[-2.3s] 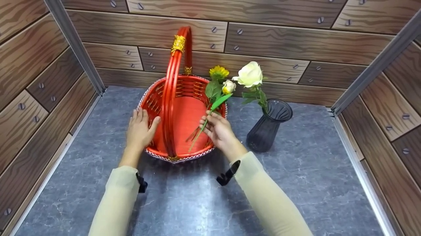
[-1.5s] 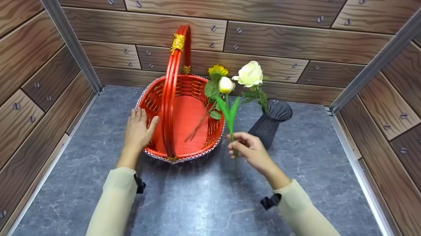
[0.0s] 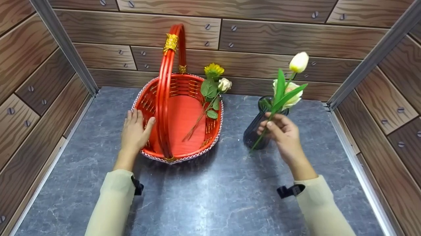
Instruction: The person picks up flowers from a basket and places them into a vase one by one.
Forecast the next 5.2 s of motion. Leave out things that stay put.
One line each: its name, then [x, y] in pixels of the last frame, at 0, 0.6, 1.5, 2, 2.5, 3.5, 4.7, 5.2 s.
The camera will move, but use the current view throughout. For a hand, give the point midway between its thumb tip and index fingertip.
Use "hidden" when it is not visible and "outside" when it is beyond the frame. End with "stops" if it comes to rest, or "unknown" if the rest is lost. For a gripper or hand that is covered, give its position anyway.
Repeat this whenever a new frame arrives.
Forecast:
white tulip with green leaves: [280, 100] [293, 79] [297, 74] [306, 70] [315, 72] [299, 79] [261, 99] [259, 99]
right hand: [270, 123] [285, 99] [293, 86] [299, 83] [305, 85] [290, 97] [273, 104] [278, 103]

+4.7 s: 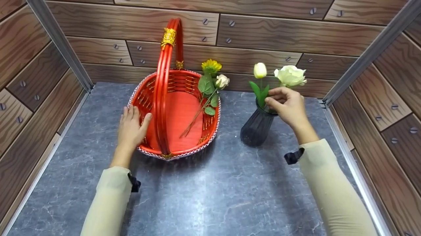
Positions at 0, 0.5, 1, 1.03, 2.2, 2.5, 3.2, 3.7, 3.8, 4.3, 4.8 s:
right hand: [271, 100] [276, 100] [258, 105] [256, 106] [219, 111] [212, 112] [209, 113] stops

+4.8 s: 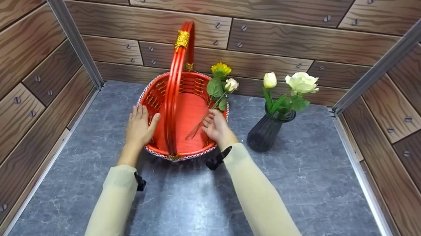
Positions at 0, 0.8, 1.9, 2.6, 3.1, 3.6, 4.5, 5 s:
pale peach rose: [216, 104] [216, 104] [218, 105] [221, 98] [228, 96] [231, 99] [243, 97] [260, 94]
right hand: [215, 116] [213, 114] [212, 112] [214, 111] [221, 113] [226, 115] [235, 123] [248, 124]

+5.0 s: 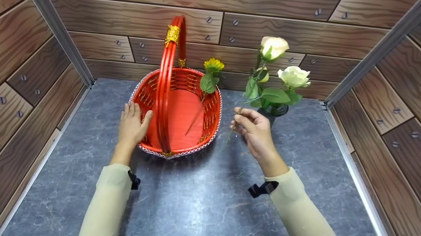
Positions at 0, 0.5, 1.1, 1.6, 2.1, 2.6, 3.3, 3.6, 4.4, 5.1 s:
pale peach rose: [252, 88] [274, 83] [312, 72] [318, 71] [314, 72] [297, 70] [287, 71] [279, 73] [272, 81] [268, 96]
right hand: [241, 119] [259, 113] [286, 97] [294, 91] [291, 93] [285, 96] [282, 95] [280, 98] [286, 104] [271, 118]

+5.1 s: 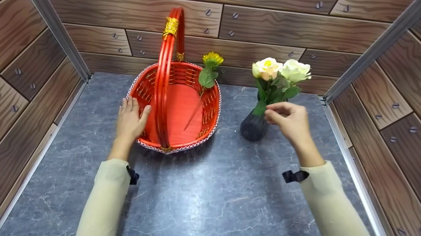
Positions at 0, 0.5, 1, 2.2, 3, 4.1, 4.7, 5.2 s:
right hand: [270, 113] [241, 117] [223, 112] [208, 105] [208, 102] [206, 102] stops

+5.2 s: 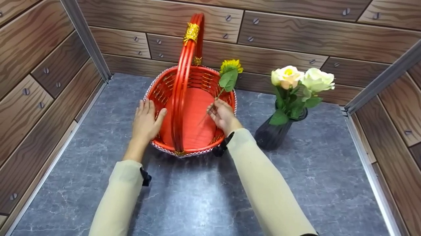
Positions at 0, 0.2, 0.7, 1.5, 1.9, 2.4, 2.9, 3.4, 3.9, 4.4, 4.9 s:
yellow sunflower: [220, 92] [221, 93] [217, 89] [224, 89] [230, 91] [242, 98] [249, 116] [279, 120] [310, 113] [335, 97] [360, 82]
right hand: [221, 104] [220, 104] [216, 104] [222, 103] [227, 108] [234, 122] [242, 140] [267, 143] [290, 134] [314, 114] [334, 99]

